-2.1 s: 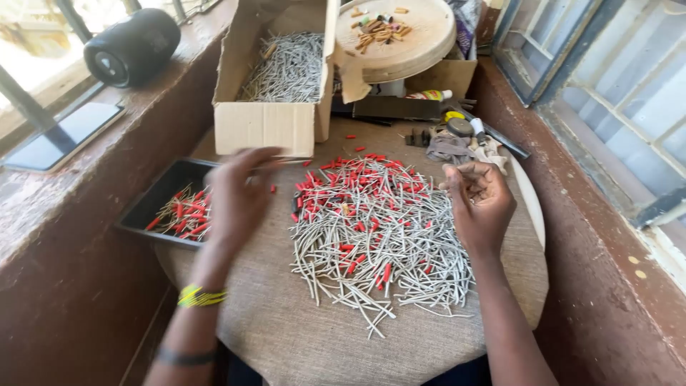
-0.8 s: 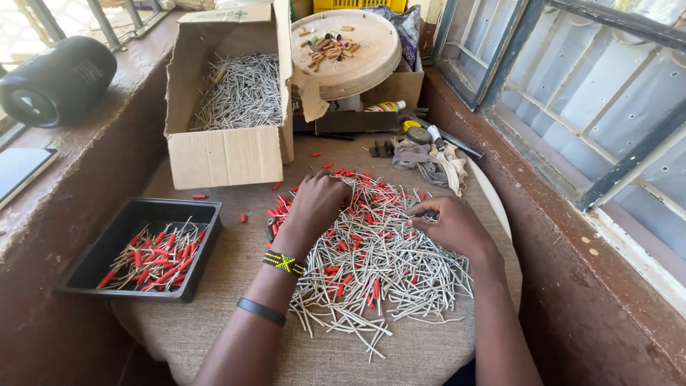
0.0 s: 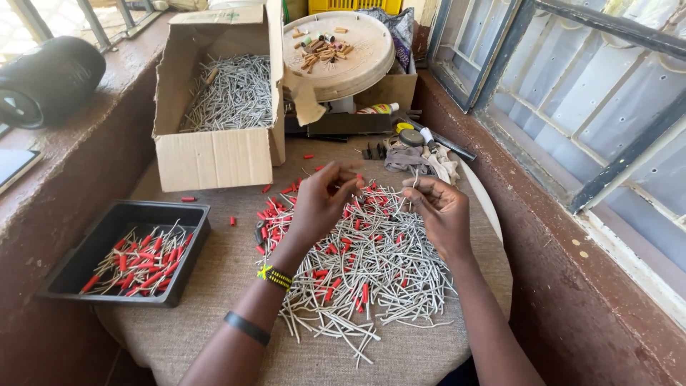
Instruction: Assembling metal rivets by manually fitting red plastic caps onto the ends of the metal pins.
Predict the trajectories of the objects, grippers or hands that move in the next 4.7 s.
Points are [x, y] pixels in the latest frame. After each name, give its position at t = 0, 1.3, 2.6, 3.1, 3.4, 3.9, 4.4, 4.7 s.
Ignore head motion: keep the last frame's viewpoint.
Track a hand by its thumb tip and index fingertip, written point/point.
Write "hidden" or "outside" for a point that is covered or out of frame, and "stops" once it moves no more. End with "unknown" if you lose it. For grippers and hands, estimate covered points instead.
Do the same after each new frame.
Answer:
red plastic cap: [359, 182] [365, 187] [388, 195] [377, 187] [379, 187] [381, 188] [329, 188] [143, 227]
grey metal pin: hidden [384, 191] [403, 192] [386, 191] [377, 185] [372, 187] [316, 184] [148, 220]
grey metal pin: [415, 179] [408, 183] [430, 178] [415, 181] [418, 178] [406, 186] [404, 187] [421, 173]
left hand: [361, 182]/[362, 172] [366, 187]/[369, 185] [384, 188]/[388, 202] [376, 183]/[378, 188] [377, 181]/[379, 182] [379, 190]/[383, 190] [327, 187]/[329, 181] [145, 232]/[147, 218]
right hand: [407, 190]/[406, 183] [402, 191]/[402, 185] [418, 187]/[428, 178] [400, 190]/[409, 182] [401, 192]/[408, 181] [392, 195]/[401, 186] [391, 196]/[399, 191] [419, 185]/[408, 178]

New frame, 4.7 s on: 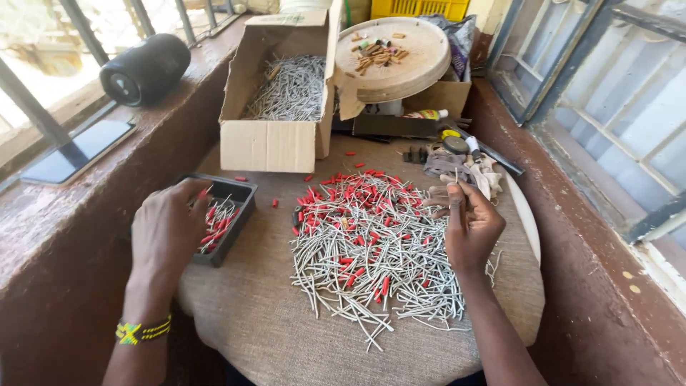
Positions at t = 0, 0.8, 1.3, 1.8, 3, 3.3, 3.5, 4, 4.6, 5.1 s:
left hand: [204, 199]/[208, 187] [366, 197]/[367, 195] [363, 194]/[367, 197] [375, 180]/[378, 180] [387, 173]/[394, 173] [388, 174]/[396, 172] [388, 174]/[394, 172] [389, 173]/[395, 173] [396, 181]/[401, 180] [391, 179]/[394, 177]
right hand: [452, 188]/[443, 180] [455, 194]/[446, 184] [431, 232]/[429, 233] [433, 206]/[430, 199] [420, 182]/[421, 176] [422, 185]/[423, 176] [422, 186]/[421, 176] [425, 187]/[427, 178] [418, 186]/[414, 175] [424, 187]/[421, 173]

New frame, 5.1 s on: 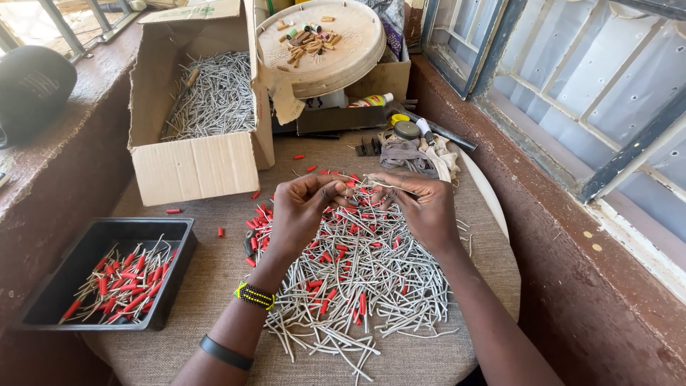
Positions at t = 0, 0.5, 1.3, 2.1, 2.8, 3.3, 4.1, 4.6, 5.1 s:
red plastic cap: [349, 184] [334, 177] [353, 187] [337, 183] [344, 186] [345, 187] [350, 190] stops
grey metal pin: [370, 188] [375, 173] [366, 189] [357, 181] [360, 186] [362, 188] [362, 191] [347, 181] [350, 186]
left hand: [345, 185]/[348, 181] [328, 177]/[332, 173] [348, 191]/[353, 183] [333, 183]/[338, 181] [340, 186]/[343, 181] [342, 185]/[348, 184] [349, 188]/[352, 188] [345, 182]/[344, 185] [350, 188]/[351, 189]
right hand: [383, 188]/[377, 174] [399, 177]/[392, 165] [377, 191]/[364, 183] [380, 181]/[372, 174] [376, 189]/[369, 182] [369, 188]/[366, 181] [376, 190]/[370, 185] [373, 190]/[364, 184] [366, 192]/[354, 188]

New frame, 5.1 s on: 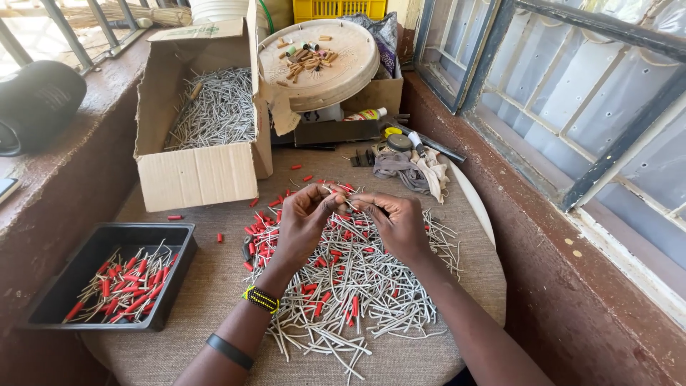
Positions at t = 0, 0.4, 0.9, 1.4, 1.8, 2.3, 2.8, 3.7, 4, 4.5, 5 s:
red plastic cap: [346, 194] [341, 189] [331, 188] hidden hidden hidden hidden hidden hidden hidden hidden
grey metal pin: [345, 195] [334, 188] [319, 182] hidden hidden hidden hidden hidden hidden hidden hidden
grey metal pin: hidden hidden hidden hidden hidden hidden hidden hidden [366, 209] [364, 195] [362, 194]
left hand: [345, 197]/[346, 197] [340, 193]/[341, 194] [330, 186]/[332, 193] [146, 260]/[134, 276] [321, 228]/[333, 224] [355, 226]/[358, 223] [348, 212]/[353, 209] [336, 196]/[337, 189] [333, 197]/[335, 189] [343, 196]/[345, 188] [338, 194]/[339, 183]
right hand: [360, 201]/[349, 197] [365, 197]/[357, 194] [388, 182]/[367, 177] [413, 170]/[379, 187] [381, 184]/[369, 199] [384, 207]/[378, 212] [372, 220]/[367, 217] [374, 232]/[369, 233] [372, 218]/[362, 211] [378, 200]/[370, 189] [379, 197]/[376, 181]

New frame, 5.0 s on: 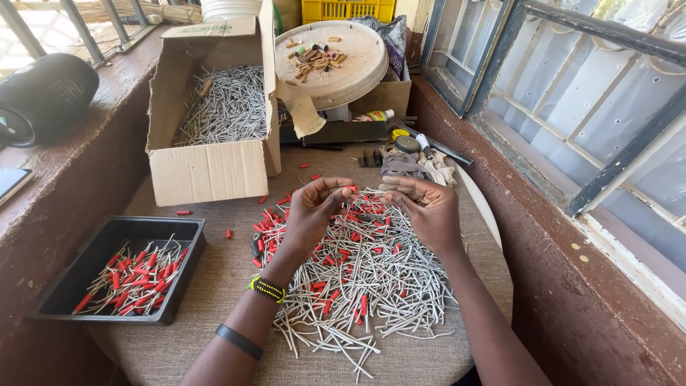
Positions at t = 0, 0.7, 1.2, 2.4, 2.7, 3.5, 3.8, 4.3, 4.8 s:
grey metal pin: [374, 192] [374, 187] [370, 190] [372, 194] [372, 195] [367, 192] [344, 192] [333, 188] [338, 189]
left hand: [350, 191]/[350, 181] [353, 191]/[355, 183] [362, 199]/[362, 189] [353, 196]/[355, 189] [356, 197]/[359, 190] [357, 194]/[355, 186] [356, 196]/[355, 186] [345, 190]/[344, 182] [347, 190]/[350, 185]
right hand: [391, 195]/[389, 179] [389, 187]/[386, 178] [383, 195]/[373, 189] [392, 190]/[386, 186] [392, 190]/[385, 186] [383, 192]/[375, 186] [381, 196]/[369, 189] [375, 216]/[375, 216] [385, 193]/[384, 186]

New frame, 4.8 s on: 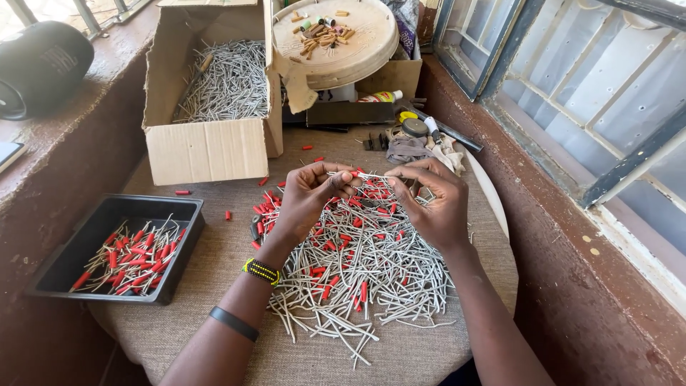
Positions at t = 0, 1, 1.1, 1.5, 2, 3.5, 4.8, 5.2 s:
red plastic cap: [355, 174] [368, 186] [368, 184] [364, 185] [364, 183] hidden hidden hidden
grey metal pin: [341, 174] [352, 184] [350, 182] [347, 186] [345, 182] hidden hidden hidden
left hand: [350, 175]/[354, 170] [366, 191]/[367, 181] [364, 190]/[365, 179] [365, 191]/[360, 180] [362, 186]/[357, 177] [343, 196]/[346, 192] [344, 197]/[346, 189] [343, 193]/[339, 187]
right hand: [391, 179]/[390, 171] [385, 188]/[381, 184] [386, 188]/[381, 183] [389, 182]/[385, 181] [372, 186]/[369, 176] [381, 218]/[371, 209] [396, 202]/[385, 204] [378, 216]/[374, 216]

